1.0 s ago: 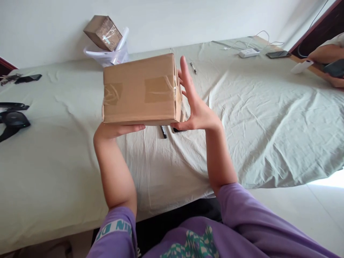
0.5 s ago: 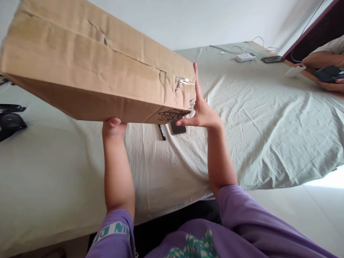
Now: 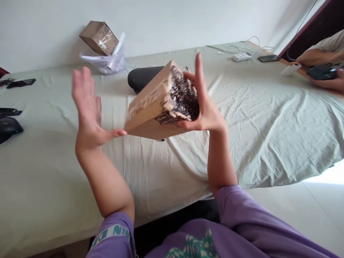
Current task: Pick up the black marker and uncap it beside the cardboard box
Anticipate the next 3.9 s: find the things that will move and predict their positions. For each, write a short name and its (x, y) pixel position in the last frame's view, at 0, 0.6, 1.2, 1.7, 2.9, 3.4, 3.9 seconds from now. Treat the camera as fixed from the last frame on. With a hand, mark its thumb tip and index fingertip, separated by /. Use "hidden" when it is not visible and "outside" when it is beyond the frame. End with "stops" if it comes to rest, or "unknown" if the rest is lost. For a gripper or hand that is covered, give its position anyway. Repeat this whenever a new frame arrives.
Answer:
cardboard box with black scribbles: (161, 102) (166, 103) (172, 101) (168, 106) hidden hidden (150, 125)
black marker: hidden hidden hidden hidden (161, 118) (170, 114) (193, 102)
left hand: (126, 145)/(79, 72) (157, 140)/(125, 76) (164, 120)/(141, 77) (158, 118)/(135, 76) unknown
right hand: (173, 129)/(181, 58) (182, 123)/(194, 50) (191, 131)/(188, 83) (184, 125)/(177, 84) (163, 122)/(162, 121) (168, 122)/(168, 119) (182, 90)/(185, 93)

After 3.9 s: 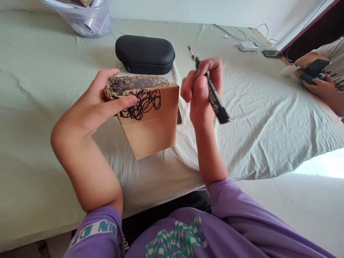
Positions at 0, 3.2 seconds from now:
cardboard box with black scribbles: (146, 113) (123, 99)
black marker: (212, 91) (157, 95)
black marker cap: (199, 65) (129, 89)
left hand: (137, 102)/(121, 71) (117, 84)/(109, 61)
right hand: (201, 72)/(201, 77) (144, 95)/(132, 86)

